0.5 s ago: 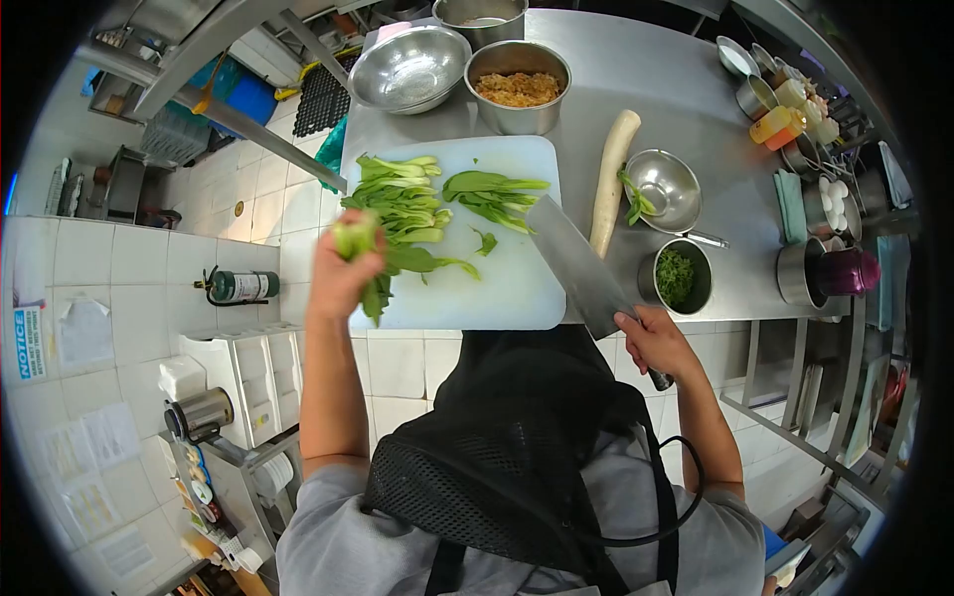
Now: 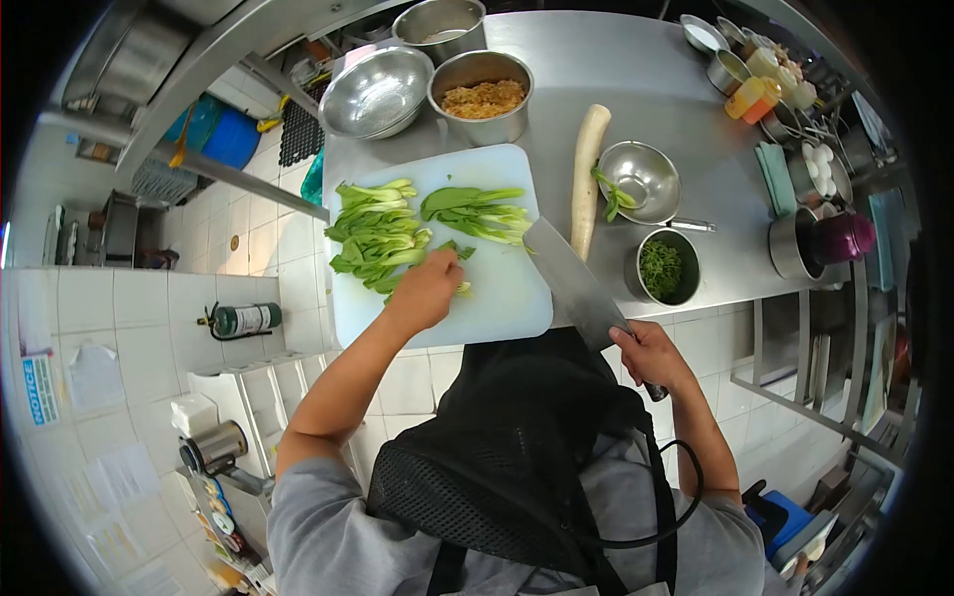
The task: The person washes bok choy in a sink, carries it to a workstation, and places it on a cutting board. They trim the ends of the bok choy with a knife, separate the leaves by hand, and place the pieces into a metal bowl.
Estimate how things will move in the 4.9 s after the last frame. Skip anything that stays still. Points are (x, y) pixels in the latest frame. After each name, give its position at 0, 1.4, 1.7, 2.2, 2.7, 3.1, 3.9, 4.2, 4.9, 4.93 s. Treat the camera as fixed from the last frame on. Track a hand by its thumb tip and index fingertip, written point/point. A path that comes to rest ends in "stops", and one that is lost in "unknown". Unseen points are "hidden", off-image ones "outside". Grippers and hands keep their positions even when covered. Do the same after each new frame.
steel cleaver: (575, 288) (563, 293) (586, 299) (629, 308) (614, 301) (536, 290) (516, 256) (487, 211) (457, 211) (457, 211)
small bunch of bok choy leaves: (475, 212) (331, 174) hidden hidden hidden hidden hidden hidden hidden hidden
small bok choy piece: (613, 195) (613, 195) (613, 195) (630, 199) (449, 133) (343, 176) hidden hidden hidden hidden
left hand: (447, 282)/(457, 272) (361, 185)/(366, 147) (424, 258)/(417, 196) (632, 202)/(627, 191) (456, 134)/(456, 108) (348, 176)/(347, 154) (396, 262)/(396, 180) (399, 273)/(392, 198) (407, 282)/(371, 243) (406, 287)/(368, 254)
right hand: (612, 327)/(619, 347) (601, 332)/(612, 351) (610, 335)/(619, 357) (646, 350)/(645, 360) (640, 339)/(644, 354) (580, 328)/(592, 345) (560, 313)/(565, 308) (527, 267)/(519, 247) (407, 203)/(410, 192) (407, 207)/(410, 196)

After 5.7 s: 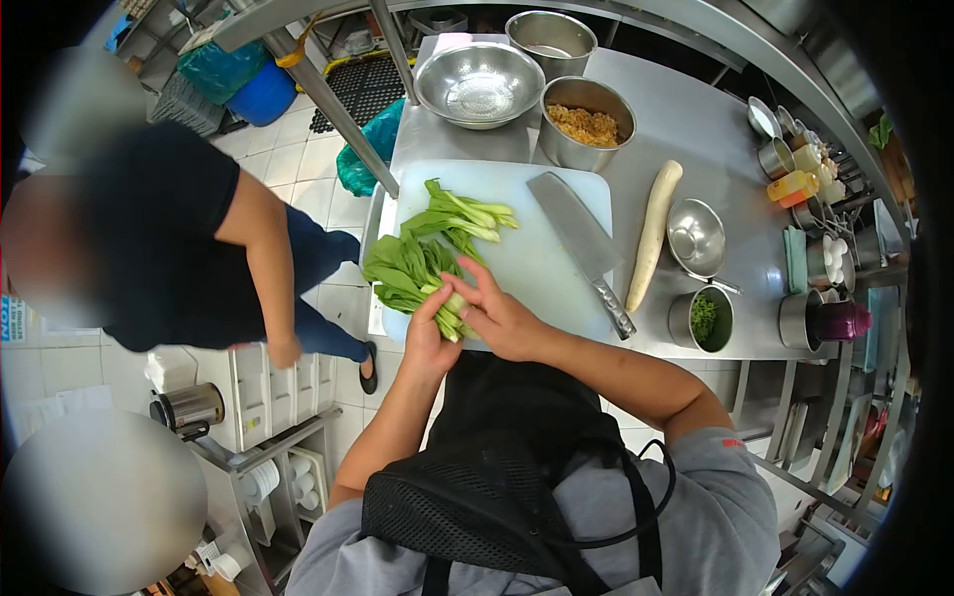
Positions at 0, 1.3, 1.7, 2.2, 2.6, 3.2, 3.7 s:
large bunch of bok choy: (417, 277) (417, 273) (418, 262) (421, 259) (421, 255) (410, 256) (417, 252)
few loose bok choy leaves: (467, 216) (467, 216) (467, 216) (467, 216) (467, 216) (475, 240) (486, 230)
left hand: (445, 281)/(453, 269) (403, 296)/(430, 248) (423, 293)/(448, 258) (412, 278)/(449, 231) (419, 277)/(448, 246) (390, 269)/(430, 220) (388, 269)/(434, 224)
right hand: (466, 304)/(460, 257) (462, 309)/(466, 271) (460, 291)/(445, 265) (463, 270)/(456, 246) (448, 263)/(457, 249) (488, 276)/(478, 263) (475, 271)/(477, 259)

